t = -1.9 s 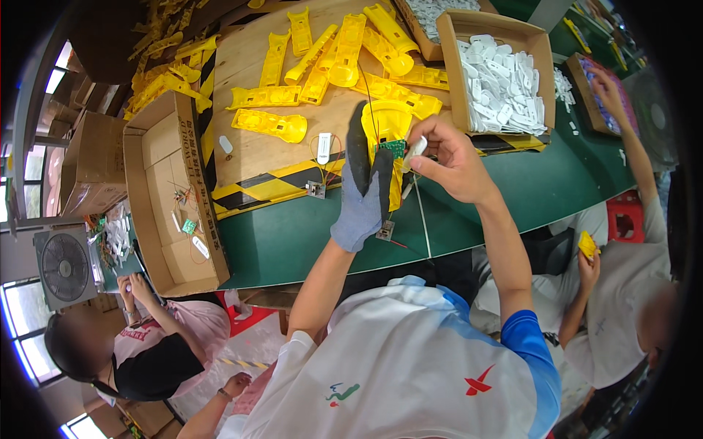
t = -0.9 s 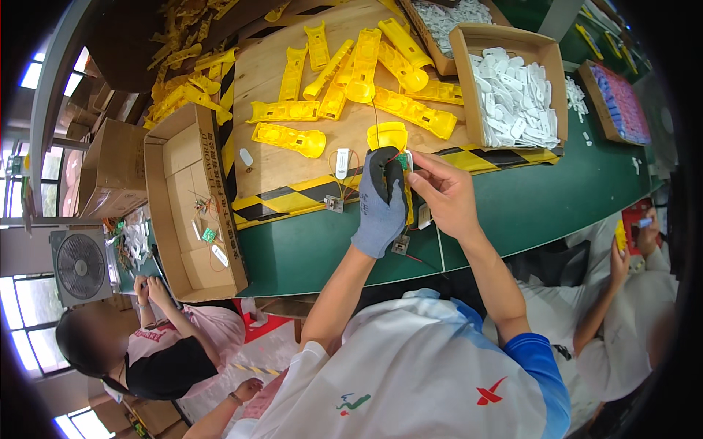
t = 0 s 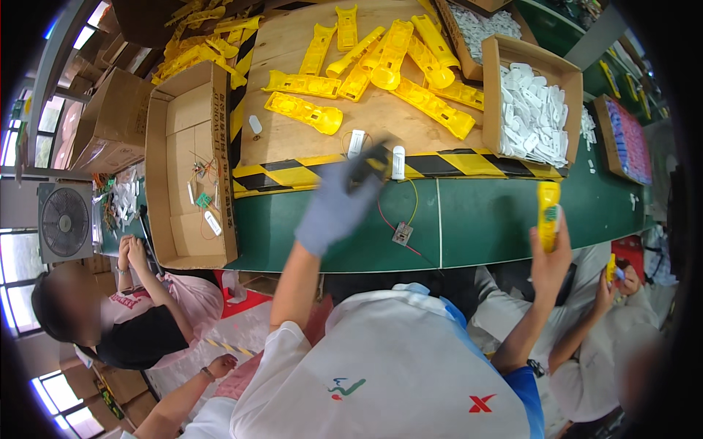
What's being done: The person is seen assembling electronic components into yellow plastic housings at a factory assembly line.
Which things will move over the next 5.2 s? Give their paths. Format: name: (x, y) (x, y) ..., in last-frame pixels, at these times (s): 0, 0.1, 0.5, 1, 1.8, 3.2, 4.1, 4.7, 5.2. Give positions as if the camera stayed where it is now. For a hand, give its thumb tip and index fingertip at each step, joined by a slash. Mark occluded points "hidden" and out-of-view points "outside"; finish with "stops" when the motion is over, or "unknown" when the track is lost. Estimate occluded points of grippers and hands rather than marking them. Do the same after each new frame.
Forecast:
yellow plastic housing: (548, 215) (565, 216) (559, 223) (559, 223) hidden hidden hidden hidden hidden
green circuit board with wires: (550, 214) (567, 216) (562, 210) (562, 210) hidden hidden hidden hidden hidden
yellow plastic housing: (303, 112) (303, 112) (307, 116) (317, 187) (388, 190) (426, 184) (424, 186) (419, 195) (418, 191)
green circuit board with wires: (402, 234) (402, 234) (402, 234) (397, 228) (440, 187) (432, 172) (429, 171) (422, 180) (421, 174)
left hand: (378, 180)/(378, 145) (326, 138)/(324, 102) (309, 132)/(308, 104) (326, 188)/(304, 167) (403, 179)/(387, 162) (414, 174)/(423, 158) (416, 180)/(416, 168) (407, 188)/(408, 174) (416, 175)/(417, 152)
right hand: (536, 231)/(558, 209) (552, 226)/(573, 212) (506, 214)/(517, 194) (413, 233)/(409, 220) (445, 196)/(444, 188) (443, 175)/(445, 168) (440, 177)/(442, 167) (432, 184)/(433, 177) (513, 136)/(516, 129)

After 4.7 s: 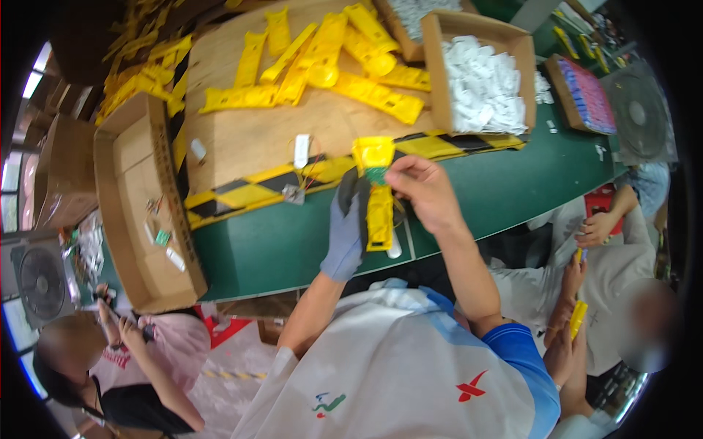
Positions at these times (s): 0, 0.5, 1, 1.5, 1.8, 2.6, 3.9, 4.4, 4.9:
yellow plastic housing: (377, 191) (380, 188) (381, 170) (363, 156) (356, 167) (350, 160) (347, 167) (354, 168) (365, 174)
green circuit board with wires: (377, 176) (380, 170) (381, 157) (369, 151) (353, 154) (351, 152) (347, 157) (357, 157) (369, 166)
small white plastic piece: hidden (465, 113) (415, 163) (406, 152) (397, 153) (384, 163) (369, 152) (371, 155) (383, 164)
left hand: (363, 186)/(362, 171) (370, 172)/(367, 148) (373, 161)/(372, 133) (376, 167)/(378, 136) (381, 164)/(368, 134) (361, 155)/(359, 134) (360, 163)/(353, 148) (364, 168)/(359, 153) (370, 179)/(369, 160)
right hand: (388, 178)/(388, 171) (466, 113)/(468, 105) (413, 160)/(403, 164) (392, 141)/(389, 143) (395, 146)/(386, 135) (386, 163)/(378, 155) (372, 166)/(368, 144) (374, 170)/(371, 147) (385, 179)/(383, 155)

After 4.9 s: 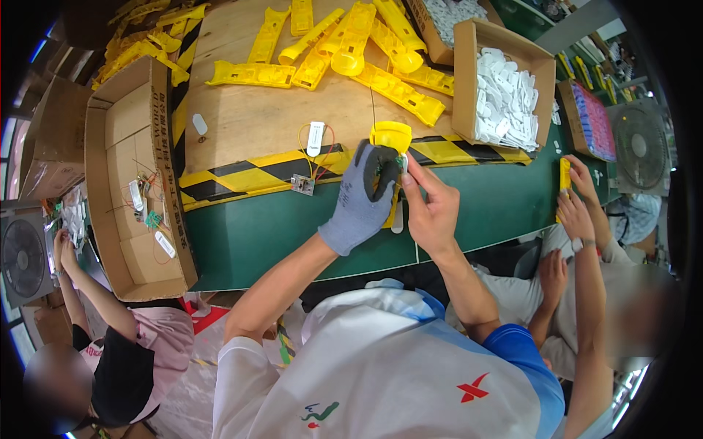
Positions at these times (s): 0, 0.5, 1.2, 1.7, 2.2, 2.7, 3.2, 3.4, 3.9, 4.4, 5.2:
yellow plastic housing: (391, 170) (406, 178) (541, 194) (546, 204) stops
green circuit board with wires: (397, 162) (408, 173) (544, 194) (549, 190) stops
green circuit board with wires: (302, 184) (301, 185) (300, 186) (312, 251) (378, 219) (382, 211) (388, 176) (390, 167) (423, 154) (408, 162) (419, 160)
left hand: (387, 175)/(390, 156) (405, 197)/(395, 156) (308, 199)/(293, 165) (326, 229)/(314, 230) (363, 215)/(365, 203) (371, 220)/(362, 187) (375, 213)/(378, 186) (385, 211)/(398, 188) (381, 209)/(358, 160) (391, 227)/(390, 215) (385, 197)/(373, 166)
right hand: (404, 178)/(406, 153) (409, 218)/(429, 160) (538, 194)/(554, 188) (443, 227)/(451, 189) (402, 220)/(402, 209) (408, 210)/(406, 185) (405, 209)/(425, 153) (396, 203)/(405, 160) (435, 166)/(428, 146) (431, 168)/(425, 158) (430, 172)/(433, 159)

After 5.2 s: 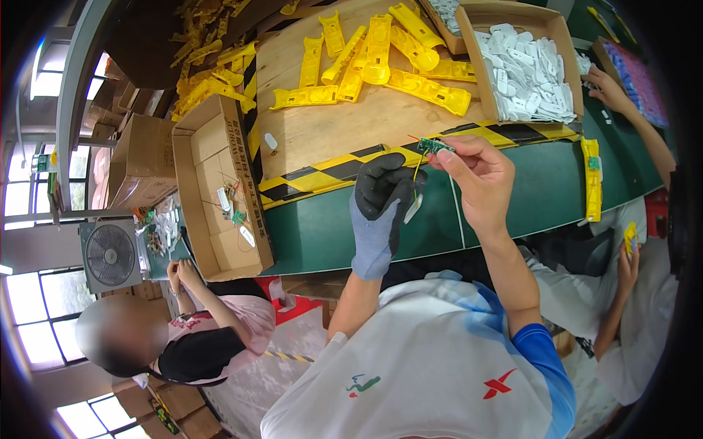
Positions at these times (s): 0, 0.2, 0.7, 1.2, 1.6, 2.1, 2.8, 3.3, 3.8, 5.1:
green circuit board with wires: (435, 147) (434, 146) (426, 157) (419, 154) (403, 180) (429, 180) (478, 168) (391, 208) (413, 191) (412, 155)
yellow plastic housing: (378, 48) (378, 48) (378, 48) (378, 48) (378, 48) (378, 48) (358, 73) (380, 190) (386, 163) (403, 171)
left hand: (412, 183)/(398, 159) (405, 183)/(406, 170) (412, 186)/(402, 171) (388, 176)/(385, 159) (391, 185)/(376, 163) (410, 192)/(400, 172) (335, 89)/(326, 80) (331, 124)/(355, 109) (366, 148)/(391, 137) (384, 151)/(405, 154)
right hand: (442, 156)/(444, 144) (443, 154)/(442, 142) (434, 161)/(433, 155) (429, 162)/(430, 154) (418, 187)/(414, 178) (442, 182)/(438, 172) (488, 173)/(488, 167) (404, 207)/(400, 199) (424, 186)/(424, 176) (423, 156)/(420, 150)

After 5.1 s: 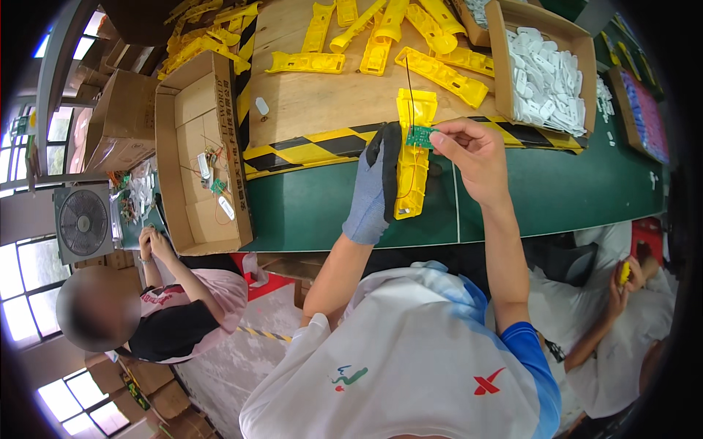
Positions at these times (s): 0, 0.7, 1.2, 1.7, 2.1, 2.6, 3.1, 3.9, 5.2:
green circuit board with wires: (422, 137) (421, 142) (418, 139) (414, 132) (412, 129) (430, 134) (434, 136) (426, 140) (606, 161)
yellow plastic housing: (413, 154) (413, 158) (417, 158) (413, 151) (412, 147) (426, 146) (433, 151) (426, 154) (599, 172)
small white plastic piece: hidden hidden hidden hidden (552, 97) (443, 137) (444, 135) (435, 140) hidden
left hand: (392, 128)/(412, 135) (406, 142)/(415, 141) (404, 149)/(404, 142) (418, 134)/(416, 131) (418, 132)/(409, 104) (423, 147)/(420, 112) (426, 142)/(423, 119) (425, 148)/(422, 131) (418, 205)/(416, 175)
right hand: (433, 141)/(431, 134) (432, 144)/(431, 137) (428, 135)/(430, 130) (554, 110)/(556, 99) (552, 107)/(557, 92) (446, 141)/(444, 128) (441, 151)/(439, 127) (434, 154)/(435, 127) unknown

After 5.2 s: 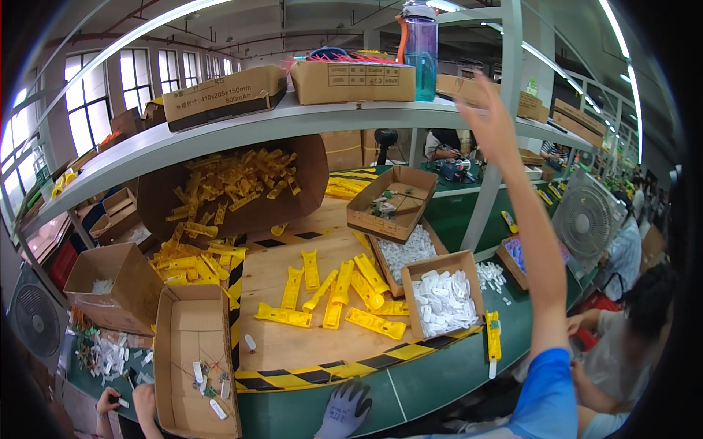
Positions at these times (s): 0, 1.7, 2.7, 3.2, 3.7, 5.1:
teal and purple water bottle: (418, 53) (410, 256) hidden hidden (497, 263) hidden
left hand: (370, 406)/(365, 388) (368, 409)/(363, 387) (364, 386)/(356, 366) (371, 392)/(358, 369) (367, 422)/(348, 397) (343, 409)/(332, 393)
right hand: (460, 107)/(480, 79) outside/(591, 413) unknown

